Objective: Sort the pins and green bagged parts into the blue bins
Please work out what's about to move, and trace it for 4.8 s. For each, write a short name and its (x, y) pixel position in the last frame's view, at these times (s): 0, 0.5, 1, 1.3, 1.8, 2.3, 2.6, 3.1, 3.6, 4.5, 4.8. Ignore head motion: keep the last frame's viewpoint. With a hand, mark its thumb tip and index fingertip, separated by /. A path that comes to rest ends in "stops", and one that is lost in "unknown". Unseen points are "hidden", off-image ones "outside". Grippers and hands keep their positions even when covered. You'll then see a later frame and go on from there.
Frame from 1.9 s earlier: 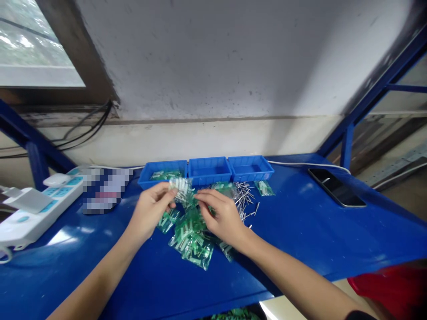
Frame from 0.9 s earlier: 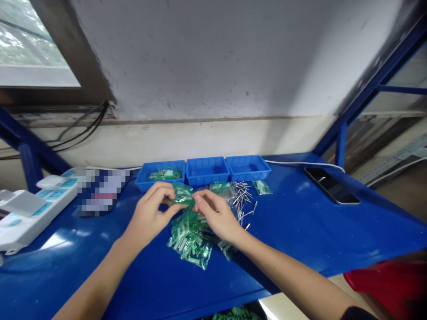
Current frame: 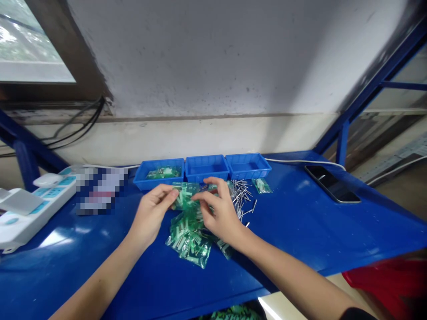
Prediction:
small green bag of parts: (185, 196) (189, 199) (193, 194) (197, 191) (191, 201) (192, 191) (195, 195) (194, 194) (182, 199) (183, 197) (190, 191)
left hand: (179, 193)/(177, 193) (180, 191)/(180, 183) (184, 198)/(186, 199) (193, 203)/(197, 199) (188, 189)/(188, 194) (188, 198)/(186, 198) (190, 199)/(195, 202) (189, 199)/(191, 196) (173, 183)/(186, 199) (179, 187)/(187, 198) (180, 193)/(184, 190)
right hand: (205, 204)/(193, 201) (201, 198)/(196, 198) (199, 192)/(199, 206) (207, 190)/(203, 193) (204, 198)/(196, 196) (202, 194)/(198, 193) (202, 195)/(195, 195) (200, 195)/(196, 199) (199, 201)/(188, 195) (201, 201)/(188, 190) (205, 202)/(193, 201)

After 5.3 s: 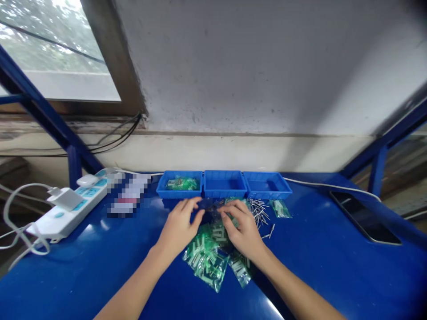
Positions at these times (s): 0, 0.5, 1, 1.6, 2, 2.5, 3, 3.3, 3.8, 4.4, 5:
small green bag of parts: (212, 212) (212, 215) (212, 219) (212, 208) (213, 208) (220, 213) (211, 218) (219, 209) (210, 216) (221, 209) (218, 208)
left hand: (200, 206)/(201, 195) (199, 212)/(207, 204) (207, 214)/(208, 216) (206, 213)/(205, 215) (215, 223)/(217, 224) (211, 223)/(215, 220) (204, 206)/(206, 217) (206, 217)/(212, 215) (203, 206)/(207, 214) (212, 218)/(217, 216) (210, 223)/(218, 221)
right hand: (224, 213)/(217, 213) (206, 244)/(204, 217) (220, 223)/(214, 208) (223, 221)/(216, 217) (223, 216)/(214, 213) (225, 209)/(224, 225) (226, 220)/(209, 209) (224, 213)/(219, 218) (228, 224)/(212, 211) (225, 214)/(219, 214) (225, 212)/(221, 222)

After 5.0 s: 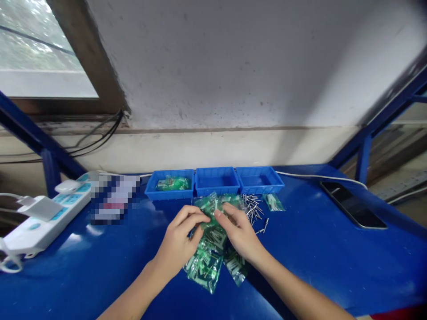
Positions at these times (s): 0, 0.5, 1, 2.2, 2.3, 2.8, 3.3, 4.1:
small green bag of parts: (209, 207) (202, 213) (214, 207) (173, 184) stops
small clear bag of pins: hidden hidden hidden (205, 208) (206, 208) (215, 204) (207, 211) (211, 208)
left hand: (202, 224)/(209, 221) (198, 212)/(201, 207) (207, 228)/(214, 218) (197, 213)/(198, 210) (195, 210)/(198, 208) (207, 218)/(213, 216) (204, 214)/(206, 214) (203, 208)/(206, 215)
right hand: (216, 211)/(213, 222) (216, 224)/(202, 209) (219, 212)/(212, 217) (219, 213)/(215, 207) (218, 212)/(214, 208) (224, 207)/(220, 205) (220, 218)/(210, 209) (218, 222)/(209, 220)

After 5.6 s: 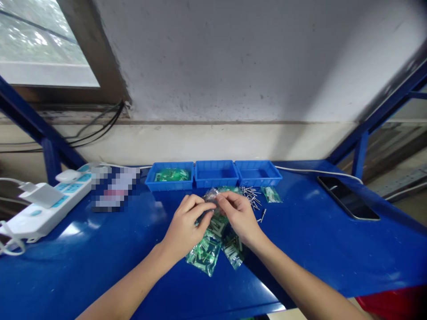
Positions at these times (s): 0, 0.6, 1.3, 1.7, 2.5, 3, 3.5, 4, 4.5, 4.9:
small clear bag of pins: (211, 196) (209, 198) (212, 169) stops
small green bag of parts: hidden hidden (208, 220) (212, 206) (207, 195) (208, 194) (204, 193) (202, 200) (176, 171) (178, 172)
left hand: (209, 212)/(216, 209) (204, 203)/(205, 202) (212, 221)/(208, 213) (203, 204)/(200, 205) (201, 195)/(200, 198) (199, 205)/(203, 204) (198, 200)/(196, 198) (193, 196)/(201, 203) (175, 178)/(174, 167) (199, 219)/(194, 214)
right hand: (218, 196)/(214, 203) (217, 206)/(208, 202) (228, 175)/(230, 165) (216, 189)/(209, 197) (222, 202)/(212, 200) (215, 197)/(213, 201) (216, 203)/(209, 200) (216, 206)/(201, 195) (223, 198)/(214, 196) (218, 210)/(210, 207)

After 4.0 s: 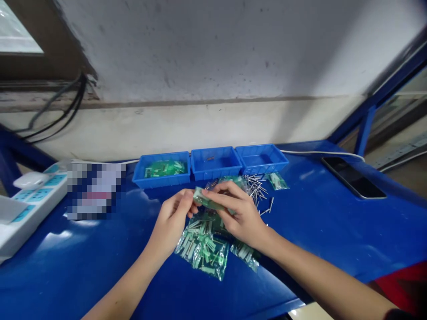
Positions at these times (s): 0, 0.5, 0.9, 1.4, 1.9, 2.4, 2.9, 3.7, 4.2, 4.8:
small green bag of parts: (202, 197) (167, 165) (170, 166) (170, 166) (170, 166) (170, 166) (170, 166) hidden hidden hidden
small green bag of parts: hidden (204, 222) (197, 215) (206, 210) (212, 204) (216, 212) (190, 186) (154, 171) stops
small green bag of parts: hidden hidden hidden hidden hidden hidden hidden (222, 227) (212, 199) (211, 205)
left hand: (192, 194)/(201, 200) (166, 175)/(163, 160) (201, 218)/(194, 212) (205, 220)/(209, 227) (201, 209)/(209, 206) (208, 221)/(215, 224) (183, 190)/(183, 194) (209, 214)/(209, 208) (204, 207)/(205, 208) (199, 200)/(205, 212)
right hand: (220, 203)/(201, 193) (227, 193)/(217, 191) (223, 207)/(212, 204) (221, 210)/(216, 207) (230, 210)/(221, 210) (220, 207)/(218, 218) (221, 218)/(208, 204) (226, 211)/(226, 210) (224, 219)/(219, 214) (224, 218)/(206, 209)

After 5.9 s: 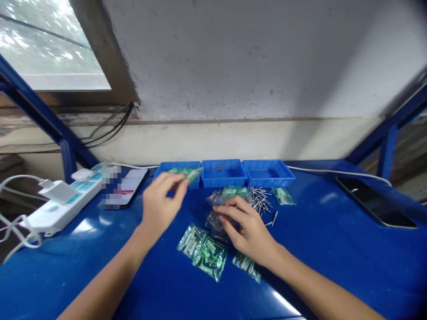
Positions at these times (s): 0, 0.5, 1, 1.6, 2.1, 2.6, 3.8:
small clear bag of pins: hidden (219, 203) (216, 214) (219, 201) (213, 212) (237, 173) (223, 174)
small clear bag of pins: hidden hidden hidden hidden hidden (219, 217) (216, 201)
left hand: (186, 181)/(187, 180) (207, 207)/(209, 202) (210, 217)/(209, 215) (212, 213)/(218, 211) (207, 201)/(212, 211) (212, 212)/(213, 198) (206, 197)/(212, 204)
right hand: (224, 218)/(212, 209) (232, 202)/(226, 198) (223, 215)/(219, 207) (227, 203)/(226, 212) (231, 214)/(218, 210) (252, 179)/(249, 180) (230, 209)/(220, 208)

